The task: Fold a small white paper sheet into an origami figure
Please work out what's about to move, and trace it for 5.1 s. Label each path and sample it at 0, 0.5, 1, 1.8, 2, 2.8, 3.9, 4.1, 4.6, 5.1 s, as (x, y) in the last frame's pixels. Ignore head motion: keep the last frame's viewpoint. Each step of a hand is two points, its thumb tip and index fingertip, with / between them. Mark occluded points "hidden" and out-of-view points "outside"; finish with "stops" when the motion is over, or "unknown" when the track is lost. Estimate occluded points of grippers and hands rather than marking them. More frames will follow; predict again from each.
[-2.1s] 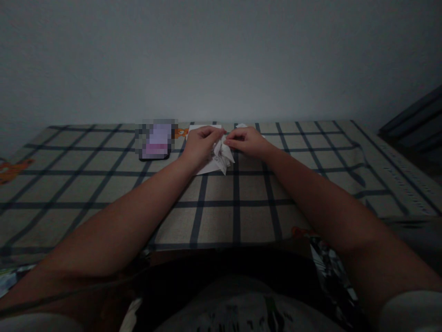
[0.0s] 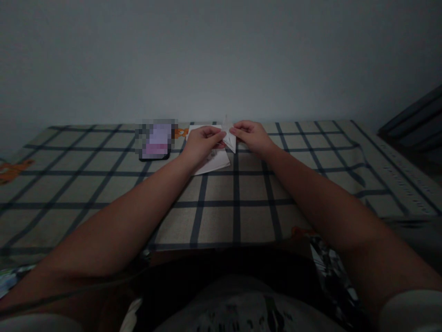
folded white origami paper: (229, 135) (229, 136) (226, 139) (226, 142) stops
left hand: (229, 133)/(223, 135) (229, 135)/(226, 137) (225, 129)/(224, 132) (225, 129)/(223, 131) (226, 129)/(222, 132) (225, 129)/(221, 130) (220, 127)/(223, 129) (218, 127)/(222, 129) (222, 127)/(223, 129) (224, 128)/(222, 129)
right hand: (226, 130)/(231, 132) (225, 132)/(229, 135) (225, 139)/(230, 141) (225, 142)/(231, 144) stops

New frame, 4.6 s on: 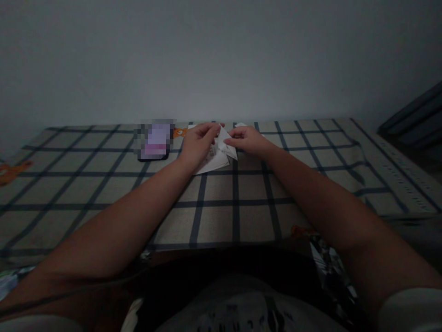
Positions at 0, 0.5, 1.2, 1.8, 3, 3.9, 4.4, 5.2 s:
folded white origami paper: (224, 142) (225, 142) (228, 134) (231, 132) (234, 132) (235, 129) (232, 133) (226, 132)
left hand: (220, 126)/(222, 128) (223, 127)/(221, 128) (226, 134)/(224, 124) (226, 135)/(224, 122) (231, 143)/(229, 122) (232, 148)/(231, 122) (230, 138)/(228, 128) (225, 129)/(220, 131)
right hand: (223, 143)/(230, 144) (222, 142)/(229, 145) (222, 132)/(227, 134) (222, 132)/(228, 132) (225, 126)/(233, 129) (226, 123)/(233, 127) (223, 132)/(230, 133) (226, 128)/(228, 129)

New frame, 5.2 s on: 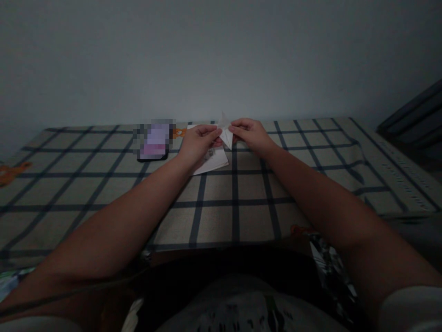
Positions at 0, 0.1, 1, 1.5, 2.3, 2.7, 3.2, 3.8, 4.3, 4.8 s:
left hand: (225, 129)/(220, 131) (225, 130)/(221, 131) (225, 131)/(221, 128) (226, 129)/(221, 135) (226, 132)/(219, 141) (230, 135)/(223, 139) (225, 128)/(219, 135) stops
right hand: (226, 128)/(228, 129) (226, 127)/(228, 129) (226, 132)/(226, 124) (223, 134)/(228, 140) (220, 141)/(227, 149) (222, 142)/(227, 147) (223, 142)/(229, 149) (220, 131)/(232, 140) (223, 127)/(231, 138) (225, 125)/(234, 140)

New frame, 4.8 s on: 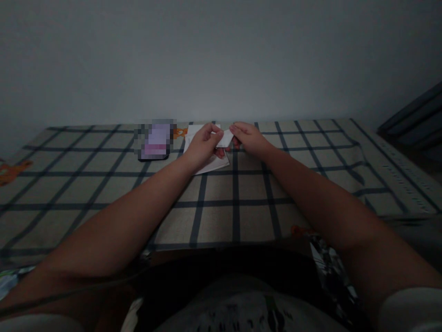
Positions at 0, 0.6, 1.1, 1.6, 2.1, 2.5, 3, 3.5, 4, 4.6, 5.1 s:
left hand: (228, 130)/(220, 136) (230, 131)/(220, 139) (231, 137)/(222, 137) (218, 127)/(216, 120) (219, 132)/(220, 125) (221, 126)/(222, 128) (224, 135)/(220, 125) (223, 129)/(219, 136) (223, 131)/(224, 136) (226, 138)/(224, 141) (227, 143)/(224, 142)
right hand: (226, 125)/(235, 140) (229, 118)/(235, 134) (226, 127)/(234, 135) (228, 131)/(232, 140) (227, 138)/(224, 134) (225, 131)/(229, 135) (227, 132)/(228, 121) (227, 133)/(229, 130) (225, 140)/(223, 135) (225, 140)/(227, 138) (227, 138)/(228, 137)

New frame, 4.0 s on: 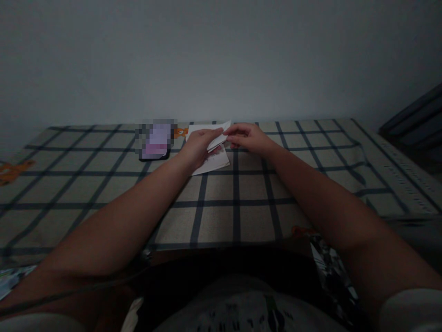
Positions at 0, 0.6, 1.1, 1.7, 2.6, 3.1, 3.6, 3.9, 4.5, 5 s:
folded white origami paper: (220, 136) (224, 137) (226, 136) (226, 136) (226, 136) (228, 139) (230, 139) (224, 132) stops
left hand: (224, 131)/(224, 136) (226, 138)/(224, 141) (227, 143)/(224, 142) (229, 140)/(226, 142) (229, 142)/(228, 144) (231, 142)/(225, 149) (230, 141)/(225, 145) (227, 135)/(221, 141) (228, 137)/(222, 142) (225, 132)/(221, 140)
right hand: (225, 140)/(224, 135) (226, 140)/(227, 138) (227, 138)/(229, 137) (226, 133)/(230, 125) (227, 134)/(233, 138) (228, 134)/(236, 139) (226, 125)/(234, 137) (224, 135)/(232, 142) (225, 139)/(235, 141) (225, 138)/(233, 145)

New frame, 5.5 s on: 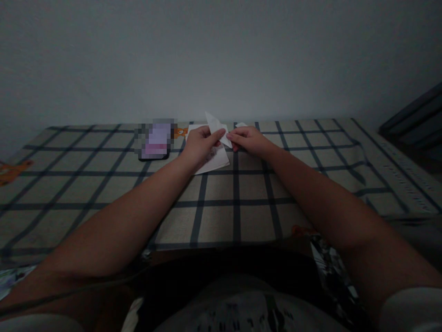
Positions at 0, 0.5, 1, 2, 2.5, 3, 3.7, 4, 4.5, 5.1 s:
folded white origami paper: (219, 130) (217, 130) (216, 131) (215, 130) (218, 131) (223, 132) stops
left hand: (227, 131)/(222, 136) (226, 131)/(221, 135) (225, 131)/(220, 133) (216, 121)/(214, 130) (217, 121)/(213, 136) (225, 129)/(218, 138) (225, 134)/(219, 135) (226, 137)/(223, 132) (227, 140)/(226, 136) (225, 138)/(226, 130)
right hand: (224, 137)/(232, 146) (225, 140)/(233, 147) (225, 139)/(229, 146) (229, 139)/(232, 146) (226, 138)/(232, 145) (224, 141)/(228, 135) (227, 139)/(227, 137) (225, 145)/(229, 140) (227, 146)/(228, 143) (227, 140)/(227, 141)

